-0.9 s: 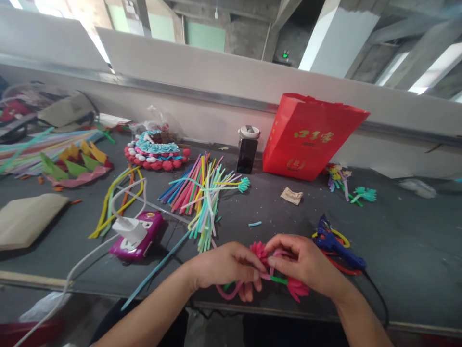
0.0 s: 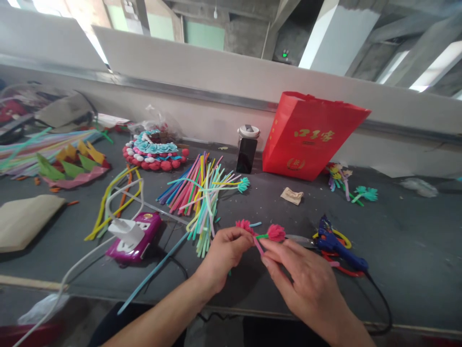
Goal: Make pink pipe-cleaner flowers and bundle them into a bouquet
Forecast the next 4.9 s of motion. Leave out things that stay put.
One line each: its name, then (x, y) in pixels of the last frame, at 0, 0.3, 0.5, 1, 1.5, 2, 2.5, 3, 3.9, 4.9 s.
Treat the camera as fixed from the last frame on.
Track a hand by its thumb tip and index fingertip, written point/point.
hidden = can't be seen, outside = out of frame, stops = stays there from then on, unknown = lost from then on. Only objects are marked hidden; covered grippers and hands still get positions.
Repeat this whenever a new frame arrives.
bunch of pink pipe-cleaner flowers: (256, 239) (254, 237) (262, 252) (272, 272) (258, 245) (264, 256) (268, 261) (260, 241) (269, 266) (253, 233)
left hand: (256, 240)/(255, 245) (251, 241)/(248, 242) (256, 257)/(256, 258) (269, 274)/(273, 282) (257, 247)/(258, 254) (256, 259)/(257, 262) (262, 264)/(265, 275) (259, 244)/(261, 252) (263, 271)/(268, 284) (251, 235)/(251, 240)
right hand: (269, 258)/(259, 247) (268, 249)/(264, 253) (273, 248)/(270, 254) (274, 250)/(274, 252) (270, 261)/(267, 265) (273, 245)/(272, 251) (276, 251)/(275, 254) (274, 256)/(269, 258) (277, 250)/(279, 251) (271, 246)/(270, 251)

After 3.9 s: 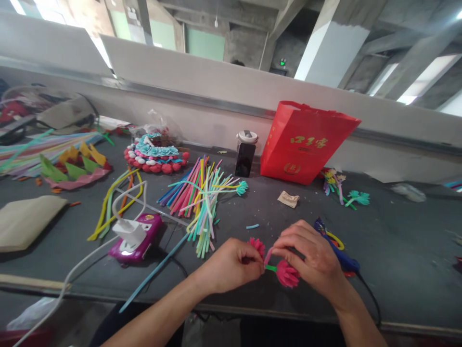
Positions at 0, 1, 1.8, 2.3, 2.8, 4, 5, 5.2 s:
bunch of pink pipe-cleaner flowers: (266, 265) (251, 234) (253, 237) (253, 231) (253, 231) (254, 265) (246, 257) (248, 262)
left hand: (261, 269)/(265, 282) (250, 235)/(250, 240) (254, 233)/(255, 239) (247, 236)/(243, 214) (251, 235)/(256, 235) (263, 254)/(257, 260) (253, 238)/(250, 242) (255, 247)/(253, 250)
right hand: (274, 249)/(276, 251) (268, 246)/(267, 251) (259, 247)/(257, 250) (264, 236)/(260, 241) (261, 242)/(254, 241) (261, 253)/(261, 256) (265, 257)/(254, 254) (264, 250)/(261, 258)

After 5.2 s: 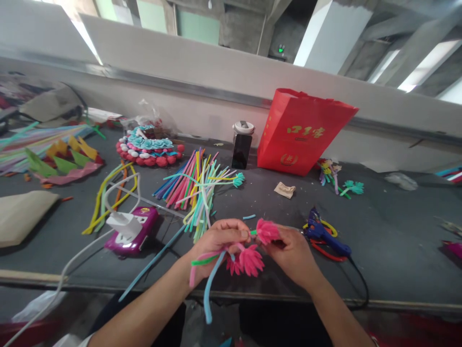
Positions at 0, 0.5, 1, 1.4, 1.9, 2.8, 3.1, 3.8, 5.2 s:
bunch of pink pipe-cleaner flowers: (243, 251) (248, 267) (241, 249) (248, 274) (243, 256) (245, 266) (238, 239) (245, 259) (238, 239)
left hand: (249, 236)/(247, 239) (254, 258)/(255, 263) (247, 234)/(246, 239) (257, 270)/(257, 272) (255, 241)/(254, 248) (249, 256)/(251, 263) (243, 220)/(242, 226) (261, 250)/(258, 256) (241, 224)/(241, 230)
right hand: (259, 239)/(256, 246) (262, 244)/(263, 248) (261, 241)/(256, 245) (260, 244)/(261, 246) (266, 242)/(261, 244) (263, 236)/(263, 242) (261, 236)/(254, 240) (258, 230)/(258, 233) (259, 236)/(253, 241)

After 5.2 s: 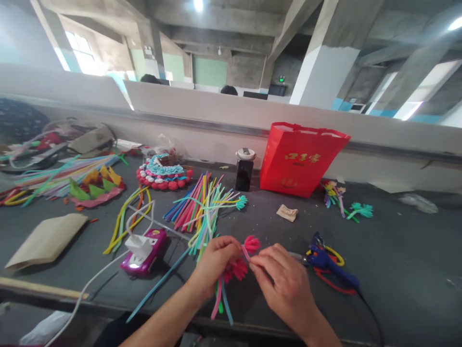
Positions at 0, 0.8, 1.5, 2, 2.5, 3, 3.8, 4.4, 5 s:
bunch of pink pipe-cleaner flowers: (238, 264) (241, 293) (238, 278) (232, 268) (233, 289) (235, 290) (233, 272) (235, 266) (236, 270)
left hand: (242, 249)/(241, 255) (251, 286)/(254, 289) (245, 268)/(245, 275) (233, 248)/(233, 253) (242, 277)/(243, 280) (247, 280)/(249, 288) (236, 249)/(233, 252) (239, 249)/(239, 254) (242, 251)/(241, 257)
right hand: (257, 262)/(251, 267) (254, 263)/(257, 266) (256, 257)/(255, 262) (247, 261)/(244, 266) (249, 259)/(249, 263) (255, 260)/(254, 265) (247, 263)/(244, 270) (245, 264)/(244, 266) (248, 264)/(249, 235)

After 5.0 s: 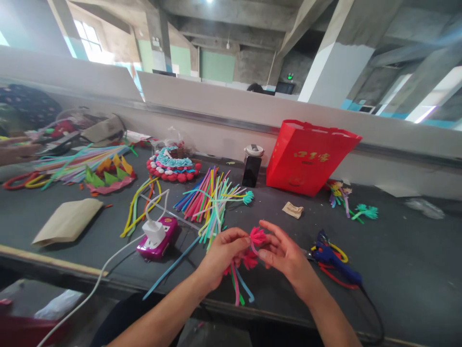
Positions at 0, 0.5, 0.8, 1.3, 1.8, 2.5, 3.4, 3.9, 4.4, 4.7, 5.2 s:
bunch of pink pipe-cleaner flowers: (247, 256) (250, 255) (251, 249) (254, 249) (258, 253) (274, 286) (271, 245) (261, 229) (260, 236) (263, 249) (264, 252)
left hand: (253, 239)/(251, 245) (262, 243)/(259, 243) (262, 241)/(258, 240) (260, 232)/(258, 238) (262, 236)/(262, 235) (260, 253)/(265, 250) (256, 230)/(252, 236) (246, 227)/(241, 231) (248, 235)/(243, 239) (253, 243)/(251, 241) (256, 244)/(255, 244)
right hand: (259, 251)/(259, 225) (259, 253)/(254, 238) (259, 252)/(253, 241) (262, 247)/(258, 249) (266, 243)/(262, 247) (269, 258)/(268, 265) (270, 250)/(256, 249) (271, 277)/(260, 268) (262, 247)/(249, 235) (261, 249)/(255, 237) (268, 251)/(258, 243)

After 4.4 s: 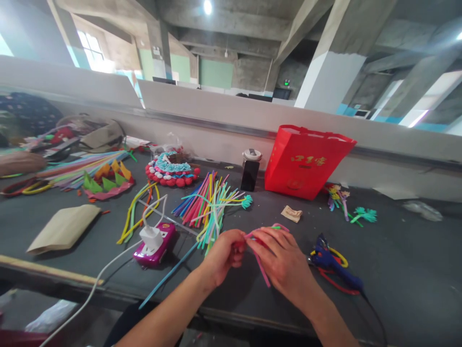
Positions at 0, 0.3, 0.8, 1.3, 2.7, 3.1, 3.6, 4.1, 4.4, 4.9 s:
bunch of pink pipe-cleaner flowers: (258, 241) (261, 254) (263, 257) (261, 258) (275, 282) (277, 289) (270, 245) (257, 235) (259, 229) (265, 234)
left hand: (246, 240)/(242, 244) (251, 248)/(250, 246) (254, 249)/(253, 250) (255, 250)/(254, 249) (264, 267)/(272, 264) (268, 270)/(275, 272) (255, 243)/(250, 244) (252, 240)/(246, 243) (249, 239)/(245, 240) (253, 246)/(249, 251)
right hand: (261, 253)/(247, 241) (260, 254)/(253, 243) (266, 257)/(257, 248) (267, 256)/(255, 246) (271, 251)/(272, 254) (269, 261)/(265, 262) (275, 240)/(273, 244) (257, 251)/(256, 256) (256, 257)/(253, 257) (267, 270)/(251, 249)

